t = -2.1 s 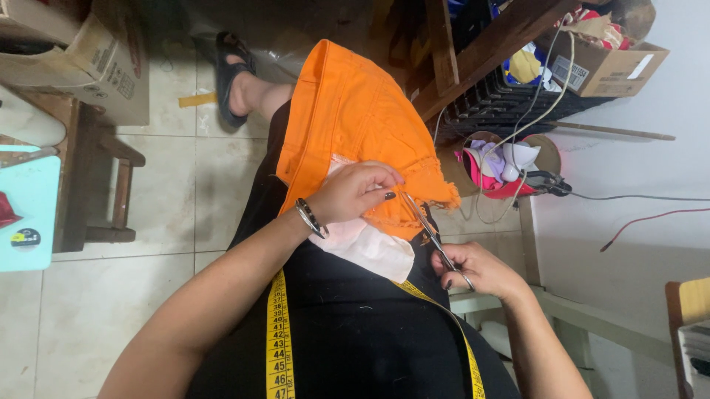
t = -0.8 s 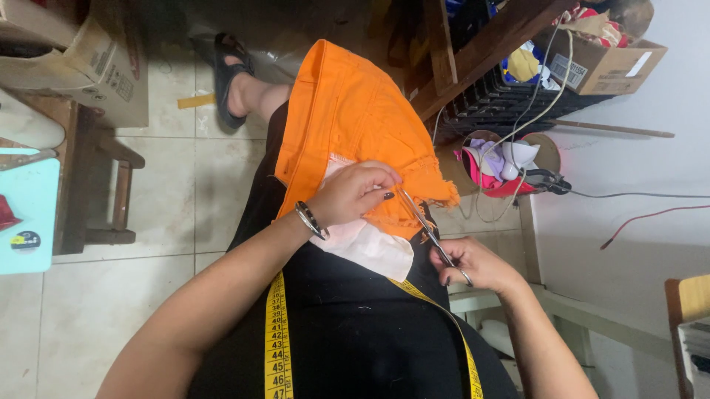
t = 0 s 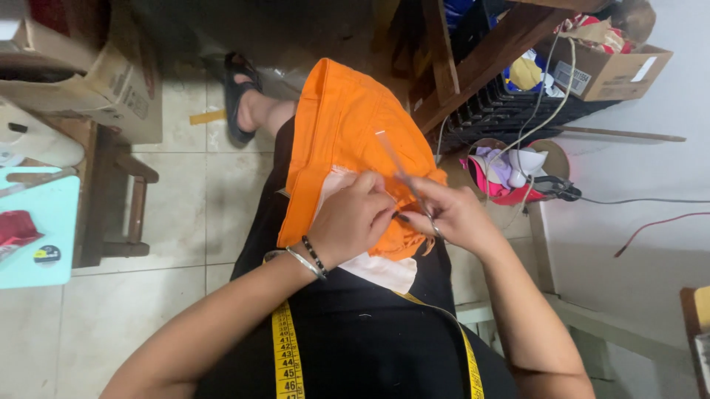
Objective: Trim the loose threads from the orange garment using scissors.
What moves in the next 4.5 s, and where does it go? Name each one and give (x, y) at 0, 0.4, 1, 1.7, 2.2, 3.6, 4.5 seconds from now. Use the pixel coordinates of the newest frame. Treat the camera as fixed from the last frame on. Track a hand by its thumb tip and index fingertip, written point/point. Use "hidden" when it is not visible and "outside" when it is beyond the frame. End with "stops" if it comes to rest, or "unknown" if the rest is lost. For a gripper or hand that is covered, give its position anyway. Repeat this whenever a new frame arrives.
metal scissors: (407, 183) (409, 186) (410, 181) (420, 184) (450, 162) (439, 247) (438, 244)
left hand: (391, 214)/(387, 215) (401, 223)/(386, 214) (381, 219)/(373, 221) (399, 217)/(391, 216) (397, 215)/(387, 213) stops
right hand: (403, 218)/(400, 180) (399, 215)/(417, 220) (401, 199)/(421, 201) (405, 195)/(415, 192) (422, 204)/(430, 191) (442, 294)/(458, 284) (444, 291)/(457, 276)

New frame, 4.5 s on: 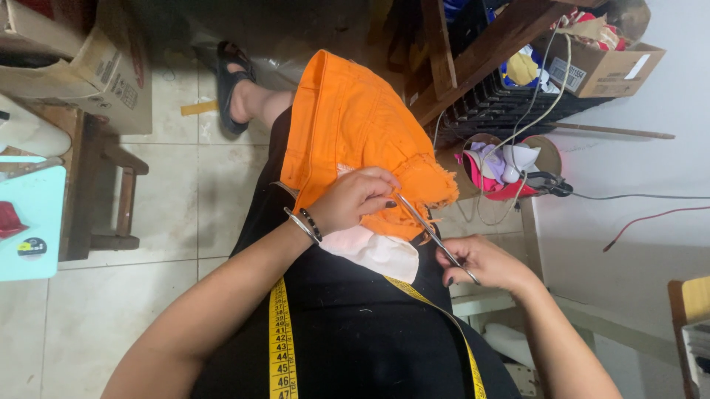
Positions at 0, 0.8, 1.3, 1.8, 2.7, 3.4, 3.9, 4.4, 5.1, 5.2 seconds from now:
orange denim shorts: (363, 147) (360, 155) (358, 155) (359, 160) stops
metal scissors: (434, 237) (399, 178) (413, 174) (420, 183) (415, 169) (453, 264) (449, 264) (450, 264) (445, 261) (444, 261)
left hand: (393, 203)/(382, 207) (386, 212)/(379, 213) (393, 209)/(379, 212) (386, 222)/(367, 224) (408, 227)/(415, 227) (401, 220)/(399, 217) stops
right hand: (439, 284)/(452, 269) (400, 211)/(406, 201) (405, 199)/(424, 200) (411, 210)/(427, 212) (401, 184)/(405, 182) (468, 321)/(464, 302) (461, 319)/(457, 302) (461, 317)/(463, 300) (444, 301)/(467, 293) (445, 301)/(467, 294)

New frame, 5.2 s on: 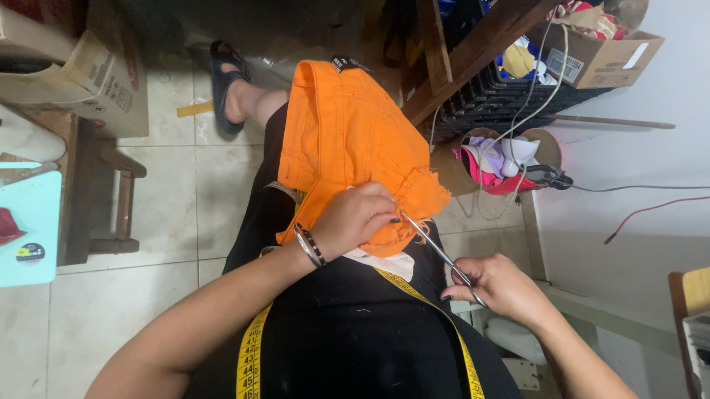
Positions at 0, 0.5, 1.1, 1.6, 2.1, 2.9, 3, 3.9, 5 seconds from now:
metal scissors: (442, 256) (456, 244) (442, 261) (442, 262) (433, 244) (414, 184) (419, 178) (437, 181) (439, 255)
left hand: (394, 216)/(395, 216) (392, 220)/(392, 217) (392, 221)/(386, 221) (393, 219)/(391, 219) (392, 221)/(389, 223) (388, 225)/(371, 228) (393, 231)/(375, 237) (397, 215)/(390, 214) (388, 212)/(382, 211)
right hand: (442, 296)/(465, 288) (470, 292)/(465, 288) (457, 317)/(457, 294) (446, 313)/(457, 290) (433, 279)/(451, 267) (403, 211)/(420, 212) (401, 209)/(411, 208) (416, 197)/(425, 192) (451, 303)/(447, 290)

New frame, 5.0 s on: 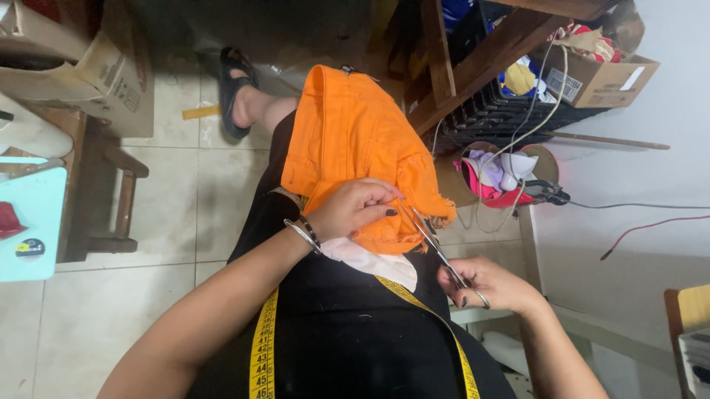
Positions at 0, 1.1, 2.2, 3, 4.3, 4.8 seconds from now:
metal scissors: (442, 257) (439, 255) (426, 240) (403, 183) (420, 159) (489, 203)
left hand: (393, 213)/(387, 212) (395, 215)/(388, 212) (393, 218)/(390, 217) (379, 221)/(370, 220) (404, 232)/(399, 230) (400, 219)/(395, 220)
right hand: (453, 304)/(448, 292) (435, 294)/(451, 290) (421, 283)/(433, 269) (400, 215)/(405, 211) (401, 195)/(407, 187) (487, 261)/(470, 237)

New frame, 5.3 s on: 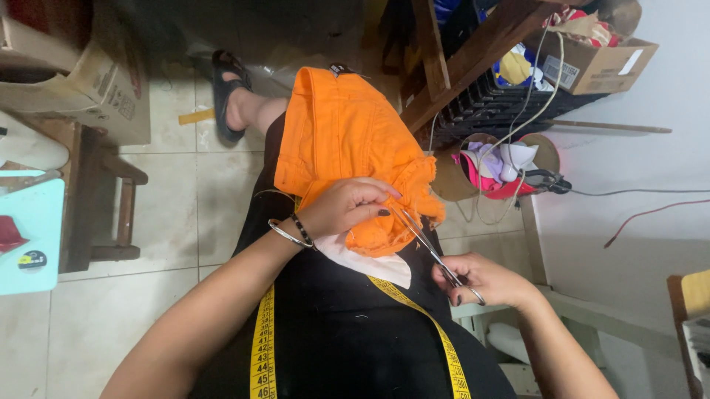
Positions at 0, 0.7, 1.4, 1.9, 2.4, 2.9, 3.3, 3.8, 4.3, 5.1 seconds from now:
orange denim shorts: (353, 161) (354, 162) (355, 163) (354, 163) (353, 161) (351, 157) (352, 152) (342, 169) (341, 178) (342, 177)
metal scissors: (434, 255) (435, 255) (437, 254) (438, 253) (428, 246) (448, 187) outside hidden hidden hidden
left hand: (389, 212)/(382, 214) (388, 212)/(379, 216) (390, 213)/(380, 217) (390, 214)/(381, 217) (386, 211)/(377, 214) (379, 204)/(372, 205) (372, 196)/(351, 200) (364, 217)/(358, 222) (374, 235)/(359, 231) (354, 246)/(328, 251)
right hand: (449, 305)/(446, 289) (447, 303)/(446, 288) (449, 302)/(452, 287) (447, 301)/(453, 285) (427, 290)/(442, 277) (437, 231)/(459, 218) outside (386, 232)/(370, 192) (376, 235)/(381, 230) (395, 213)/(413, 213)

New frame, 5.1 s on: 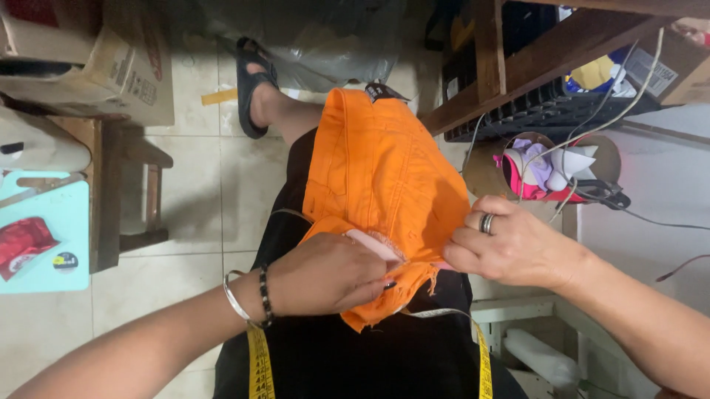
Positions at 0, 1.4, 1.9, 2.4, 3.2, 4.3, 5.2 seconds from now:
orange denim shorts: (380, 202) (421, 184) (411, 178) (416, 177) (405, 177) (403, 176) (401, 172)
metal scissors: hidden outside hidden hidden (484, 267) (498, 269) (481, 237)
left hand: (389, 288)/(358, 286) (437, 201)/(438, 197) (437, 208)/(434, 199) (435, 201)/(434, 205) (431, 209)/(430, 210) (435, 219)/(430, 216) (436, 215)/(429, 211)
right hand: (440, 254)/(462, 253) outside outside unknown

